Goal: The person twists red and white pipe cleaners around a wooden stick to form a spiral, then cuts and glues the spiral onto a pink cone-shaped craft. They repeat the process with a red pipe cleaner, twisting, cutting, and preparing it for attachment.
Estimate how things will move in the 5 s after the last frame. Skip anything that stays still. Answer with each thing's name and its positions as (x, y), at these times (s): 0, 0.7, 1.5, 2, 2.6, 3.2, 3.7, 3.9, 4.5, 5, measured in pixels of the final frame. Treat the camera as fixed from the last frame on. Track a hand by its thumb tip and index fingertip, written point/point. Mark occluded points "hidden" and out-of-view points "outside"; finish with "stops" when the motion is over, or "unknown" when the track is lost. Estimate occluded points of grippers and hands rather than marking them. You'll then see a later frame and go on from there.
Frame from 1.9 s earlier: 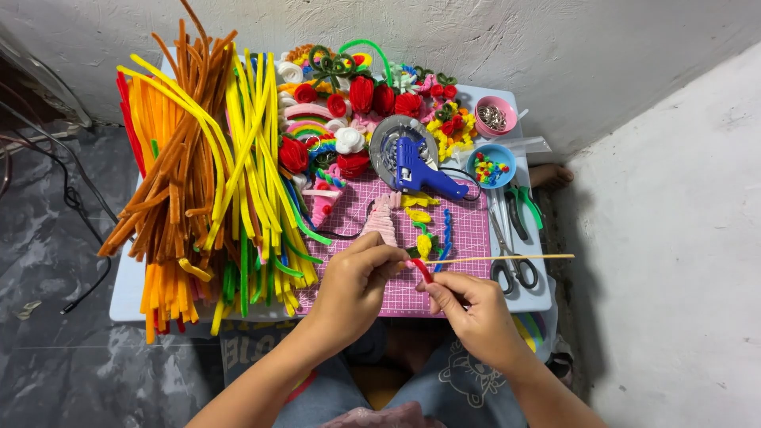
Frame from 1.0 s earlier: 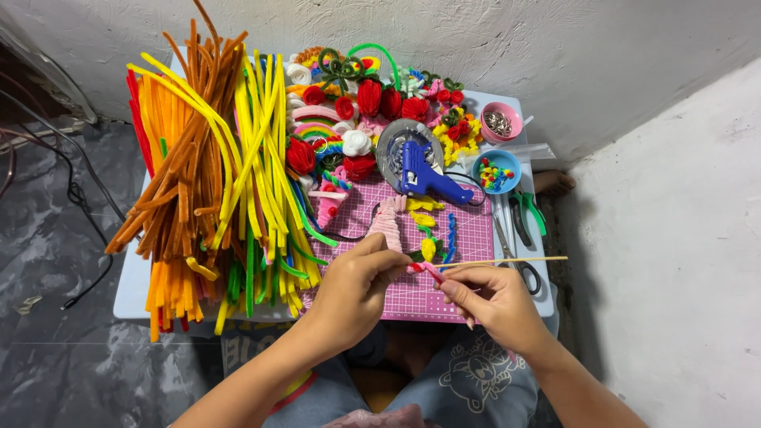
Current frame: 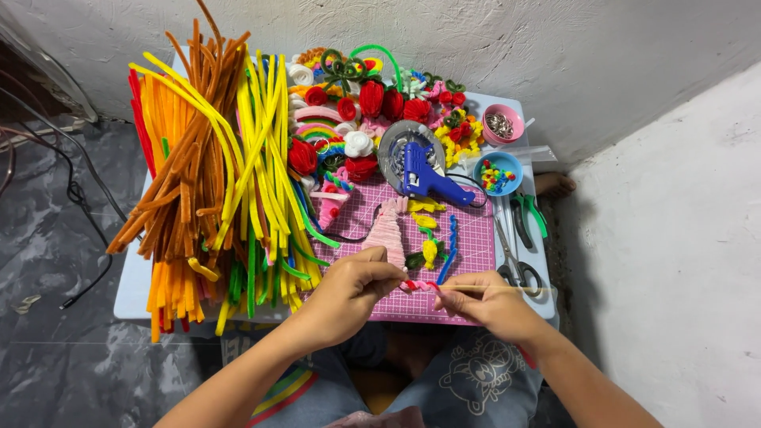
thin wooden stick: (473, 288) (481, 297) (491, 309) (454, 247) (460, 278) (466, 310) (452, 253) (462, 288) (456, 246) (461, 286)
red and pink twisted pipe cleaners: (428, 287) (429, 267) (435, 302) (430, 261) (427, 280) (432, 304) (425, 257) (428, 286) (430, 248) (435, 283)
left hand: (395, 278)/(402, 289) (361, 287)/(388, 279) (415, 300)/(397, 316) (384, 267)/(388, 271) (380, 281)/(393, 283) (393, 290)/(411, 298) (369, 261)/(386, 264) (380, 277)/(405, 280) (372, 258)/(385, 248) (377, 275)/(397, 276)
right hand: (436, 289)/(441, 311) (451, 270)/(437, 270) (450, 298)/(442, 307) (448, 273)/(434, 278) (452, 275)/(443, 282) (449, 289)/(447, 299) (452, 285)/(440, 282) (445, 284)/(437, 292) (466, 274)/(456, 264) (470, 265)/(466, 268)

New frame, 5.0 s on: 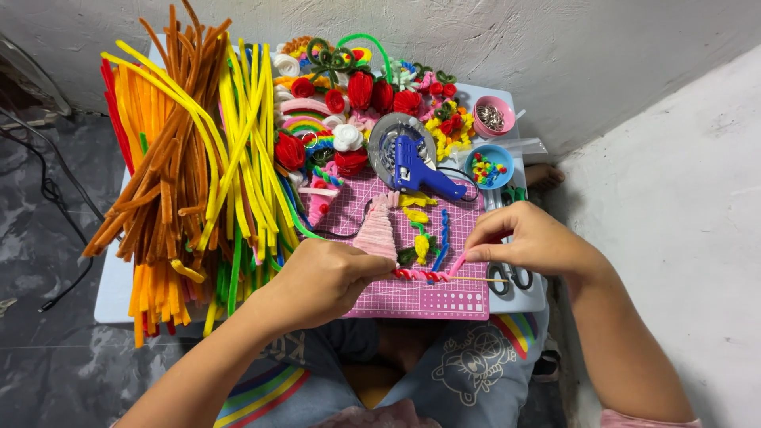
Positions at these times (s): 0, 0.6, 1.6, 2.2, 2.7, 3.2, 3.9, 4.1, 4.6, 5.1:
thin wooden stick: (459, 278) (452, 272) (451, 303) (445, 276) (443, 294) (432, 271) (431, 294) (430, 265) (446, 274) (454, 310)
red and pink twisted pipe cleaners: (433, 276) (433, 272) (431, 300) (432, 275) (433, 294) (428, 272) (423, 294) (424, 268) (442, 276) (451, 310)
left hand: (374, 268)/(394, 269) (379, 266)/(402, 267) (366, 295)/(379, 288) (369, 284)/(380, 279) (345, 292)/(363, 294) (364, 294)/(378, 282) (334, 298)/(359, 298) (354, 288)/(352, 297) (379, 305)/(393, 296) (375, 312)/(386, 328)
right hand: (467, 257)/(463, 259) (468, 271)/(467, 288) (473, 285)/(475, 294) (483, 290)/(472, 281) (484, 288)/(484, 291) (484, 285)/(489, 272) (474, 276)/(472, 284) (481, 255)/(472, 247) (506, 267)/(505, 260) (521, 303)/(514, 299)

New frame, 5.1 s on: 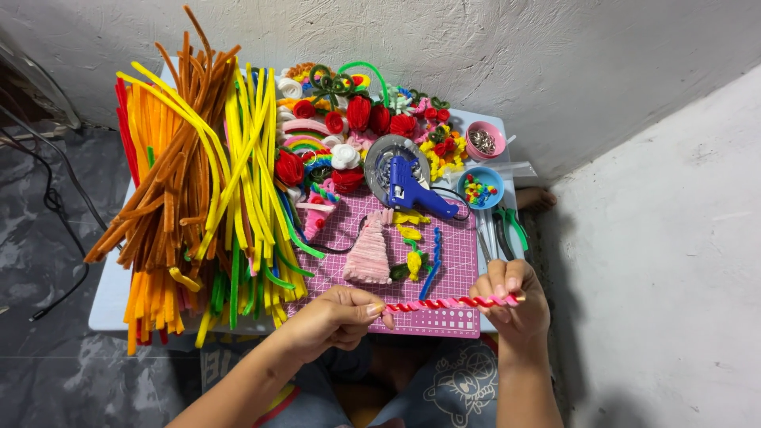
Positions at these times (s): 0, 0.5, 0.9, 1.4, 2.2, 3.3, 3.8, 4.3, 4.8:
thin wooden stick: (455, 303) (442, 295) (437, 267) (438, 272) (394, 263) (514, 269) (538, 238) (448, 177) (448, 177)
red and pink twisted pipe cleaners: (452, 303) (438, 295) (434, 268) (434, 272) (379, 258) (325, 288) (320, 298) (336, 294) (360, 280)
left hand: (379, 307)/(390, 323) (367, 295)/(377, 314) (362, 277)/(378, 265) (355, 263)/(377, 260) (464, 276)/(459, 286) (413, 299)/(418, 283) (401, 313)/(418, 298) (421, 304)/(428, 296) (412, 296)/(440, 282)
right hand: (517, 295)/(511, 290) (499, 289)/(497, 295) (505, 252)/(503, 239) (495, 268)/(490, 265) (470, 279)/(471, 283) (562, 316)/(560, 321) (590, 297)/(583, 300) (494, 219)/(495, 200) (448, 300)/(447, 292)

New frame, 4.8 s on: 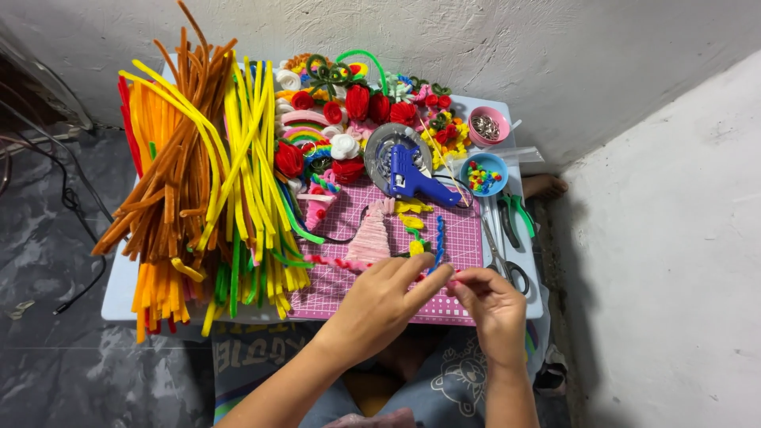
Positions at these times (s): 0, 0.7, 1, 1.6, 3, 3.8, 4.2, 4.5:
red and pink twisted pipe cleaners: (366, 267) (442, 296) (451, 283) (430, 267) (429, 270) stops
left hand: (419, 283)/(446, 267) (396, 296)/(399, 290) (367, 293)/(356, 262) (362, 280)/(367, 262) (362, 283)/(381, 264) (373, 284)/(374, 261) (372, 288)/(368, 260) (370, 286)/(373, 264)
right hand: (455, 287)/(455, 278) (451, 316)/(455, 277) (430, 293)/(423, 276) (405, 269)/(398, 263) (413, 272)/(404, 269) (415, 280)/(409, 276) (432, 274)/(412, 269) (428, 273)/(406, 270)

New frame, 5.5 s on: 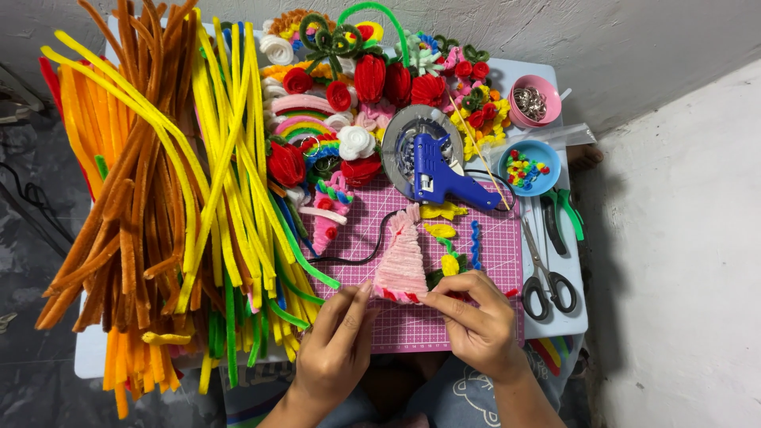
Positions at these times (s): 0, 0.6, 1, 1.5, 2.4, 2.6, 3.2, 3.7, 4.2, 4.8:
left hand: (374, 310)/(367, 284) (372, 309)/(380, 288) (375, 310)/(391, 287) (374, 319)/(400, 295) (397, 329)/(403, 301) (394, 330)/(401, 302) (390, 330)/(398, 303) (390, 333)/(402, 301) (384, 307)/(400, 296) (373, 313)/(393, 299)
right hand: (441, 294)/(423, 294) (437, 294)/(414, 293) (431, 293)/(423, 286) (437, 296)/(426, 294) (437, 292)/(429, 291) (434, 291)/(428, 289) (433, 292)/(426, 292) (427, 293)/(427, 293) (423, 295)/(422, 295) (430, 290)/(420, 292)

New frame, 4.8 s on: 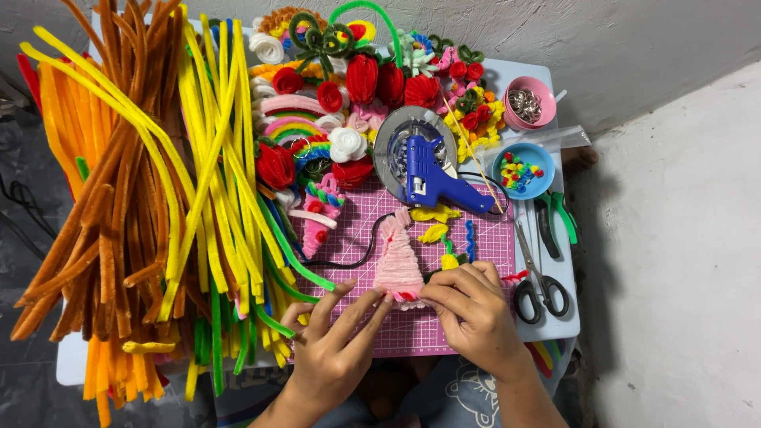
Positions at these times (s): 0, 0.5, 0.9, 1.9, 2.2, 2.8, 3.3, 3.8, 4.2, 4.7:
left hand: (371, 315)/(391, 300) (364, 313)/(387, 299) (357, 319)/(387, 299) (372, 322)/(388, 297) stops

